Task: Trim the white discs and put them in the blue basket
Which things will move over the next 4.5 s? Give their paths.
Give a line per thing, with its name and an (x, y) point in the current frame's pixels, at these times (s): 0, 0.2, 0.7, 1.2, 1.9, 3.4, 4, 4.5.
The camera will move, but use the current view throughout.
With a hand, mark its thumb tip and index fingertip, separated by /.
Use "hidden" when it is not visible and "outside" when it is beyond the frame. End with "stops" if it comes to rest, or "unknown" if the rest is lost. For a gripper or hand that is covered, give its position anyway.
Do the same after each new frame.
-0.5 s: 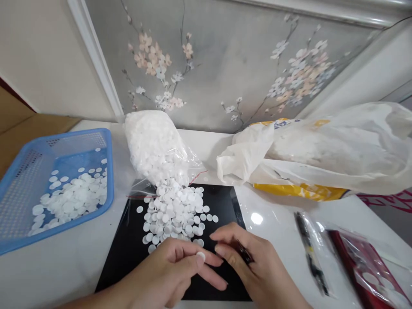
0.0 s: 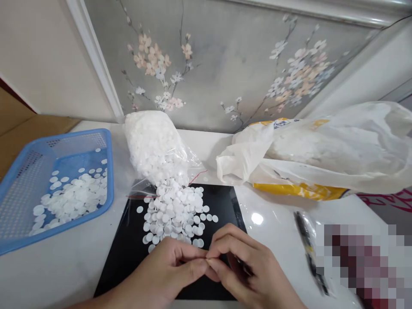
red-handled thread snips: (243, 268) (242, 266) (245, 244) (233, 257) (236, 255) (215, 253) (213, 258) (214, 259)
white disc: (206, 257) (207, 261) (204, 255) (209, 260) (208, 261) (202, 248) (205, 257) (205, 259)
left hand: (217, 262)/(216, 287) (218, 267)/(213, 279) (213, 255)/(208, 250) (215, 260)/(214, 271) (213, 255)/(215, 275) (211, 248)/(210, 250) (208, 257)/(216, 268) (208, 257)/(218, 268)
right hand: (212, 258)/(210, 268) (212, 254)/(214, 269) (227, 240)/(219, 223) (205, 255)/(224, 265) (207, 248)/(213, 267) (227, 262)/(208, 232) (225, 265)/(206, 239) (226, 268)/(207, 244)

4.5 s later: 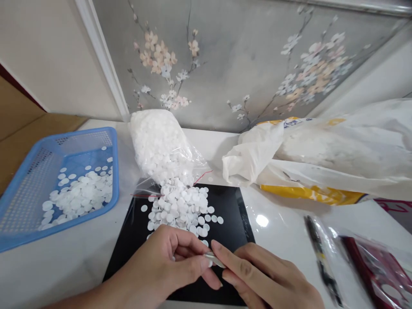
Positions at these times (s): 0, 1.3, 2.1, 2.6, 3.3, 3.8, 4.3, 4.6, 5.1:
red-handled thread snips: (219, 261) (235, 229) (249, 263) (267, 218) (251, 211) (221, 238) (224, 258) (241, 280) (244, 276)
white disc: (220, 220) (221, 220) (203, 255) hidden hidden hidden hidden hidden hidden
white disc: hidden hidden hidden hidden (205, 244) (205, 244) (208, 242) (216, 247) (212, 257)
left hand: (213, 258)/(224, 270) (197, 234)/(206, 232) (207, 231)/(211, 259) (205, 228)/(196, 255) (197, 220)/(180, 262) (196, 223)/(192, 251) (200, 226)/(198, 251) (210, 244)/(210, 247) (212, 238)/(213, 254)
right hand: (231, 271)/(212, 245) (227, 220)/(225, 231) (219, 249)/(217, 257) (245, 212)/(239, 223) (236, 207)/(234, 211) (209, 231)/(205, 236) (223, 240)/(215, 253) (230, 255)/(212, 258) (222, 262)/(213, 273)

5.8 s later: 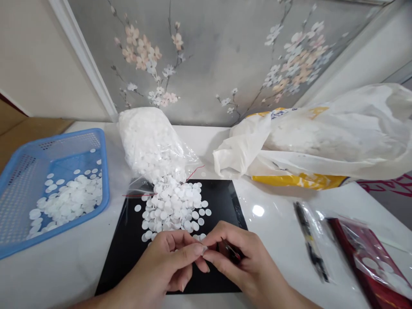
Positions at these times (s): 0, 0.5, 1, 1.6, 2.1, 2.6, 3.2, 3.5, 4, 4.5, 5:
red-handled thread snips: (230, 251) (237, 247) (235, 255) (206, 248) (206, 248) (205, 248) (244, 203) (224, 218) (218, 216) (221, 230) (223, 220)
white disc: (203, 250) (202, 249) (203, 250) (197, 244) (197, 249) (198, 249) (188, 236) (180, 240) hidden hidden hidden
left hand: (207, 240)/(202, 256) (202, 234)/(198, 255) (212, 244)/(206, 260) (202, 241)/(201, 256) (208, 242)/(202, 260) (209, 242)/(201, 261) (192, 228)/(187, 252) (186, 231)/(180, 250) (195, 226)/(189, 254) (202, 231)/(195, 253) (190, 237)/(189, 257)
right hand: (204, 249)/(204, 254) (208, 248)/(206, 243) (207, 253)/(204, 252) (218, 260)/(200, 228) (218, 261)/(198, 232) (219, 260)/(199, 233) (238, 206)/(230, 193) (219, 211)/(219, 221) (220, 216)/(216, 220) (202, 228)/(208, 239) (214, 219)/(214, 227)

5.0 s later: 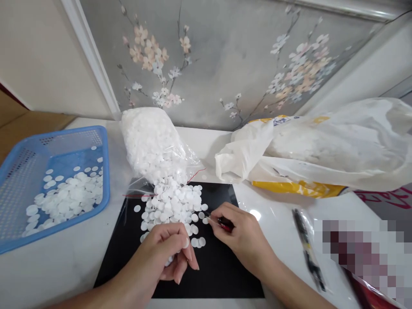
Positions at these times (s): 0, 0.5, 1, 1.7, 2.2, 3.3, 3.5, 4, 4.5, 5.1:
red-handled thread snips: (223, 224) (222, 235) (222, 221) (240, 246) (237, 246) (234, 228) (233, 253) (210, 251) (231, 228) (236, 245)
white disc: (206, 221) (200, 250) hidden hidden hidden hidden hidden hidden hidden hidden
white disc: hidden hidden hidden (209, 236) (203, 244) hidden hidden hidden hidden hidden
white disc: hidden hidden hidden hidden hidden (209, 241) (198, 254) hidden hidden hidden
white disc: hidden hidden hidden hidden hidden hidden hidden hidden (208, 236) (192, 257)
left hand: (190, 240)/(189, 261) (206, 234)/(200, 261) (202, 238)/(199, 263) (191, 223)/(202, 231) (190, 223)/(201, 233) (197, 230)/(206, 253) (198, 230)/(204, 258) (177, 208)/(190, 219) (196, 224)/(195, 254) (195, 225)/(206, 257)
right hand: (214, 222)/(213, 231) (203, 237)/(208, 250) (208, 218)/(209, 227) (217, 236)/(212, 241) (222, 235)/(209, 239) (211, 232)/(219, 249) (204, 248)/(207, 256) (215, 244)/(206, 253) (210, 230)/(215, 247) (212, 237)/(205, 243)

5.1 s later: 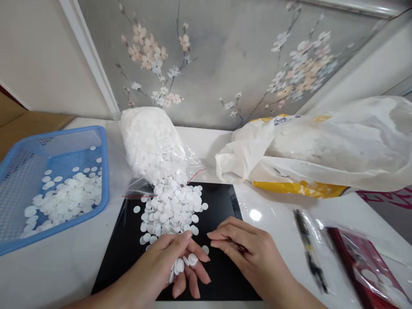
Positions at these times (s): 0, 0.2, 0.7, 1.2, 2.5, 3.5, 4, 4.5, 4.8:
red-handled thread snips: (237, 246) (222, 253) (230, 234) (228, 239) (220, 225) (217, 236) (221, 228) (228, 250) (240, 259)
left hand: (195, 227)/(206, 259) (192, 223)/(204, 248) (201, 238)/(204, 254) (203, 236)/(203, 257) (187, 222)/(195, 236) (188, 230)/(179, 238) (188, 216)/(193, 240) (189, 218)/(182, 228) (178, 227)/(171, 239)
right hand: (212, 239)/(206, 245) (209, 245)/(202, 250) (208, 243)/(214, 250) (203, 249)/(207, 254) (198, 230)/(206, 243) (200, 232)/(199, 243) (199, 232)/(207, 247) (218, 234)/(214, 246) (241, 235)/(230, 246)

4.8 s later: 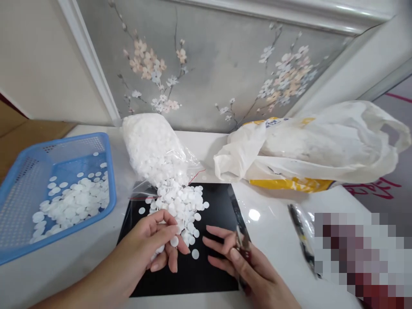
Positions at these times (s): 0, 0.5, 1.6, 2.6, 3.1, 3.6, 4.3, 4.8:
red-handled thread snips: (242, 249) (266, 227) (256, 212) (222, 228) (235, 226) (217, 229) (208, 236) (208, 236)
left hand: (184, 223)/(178, 235) (186, 238)/(179, 256) (179, 229)/(189, 240) (179, 231)/(190, 239) (210, 232)/(205, 242) (204, 226)/(203, 233) (204, 233)/(206, 240) (207, 233)/(208, 243)
right hand: (241, 227)/(232, 238) (243, 220)/(239, 228) (243, 208)/(242, 210) (202, 235)/(207, 239) (218, 222)/(215, 229) (219, 229)/(206, 205) (216, 242)/(201, 224) (216, 243)/(201, 225)

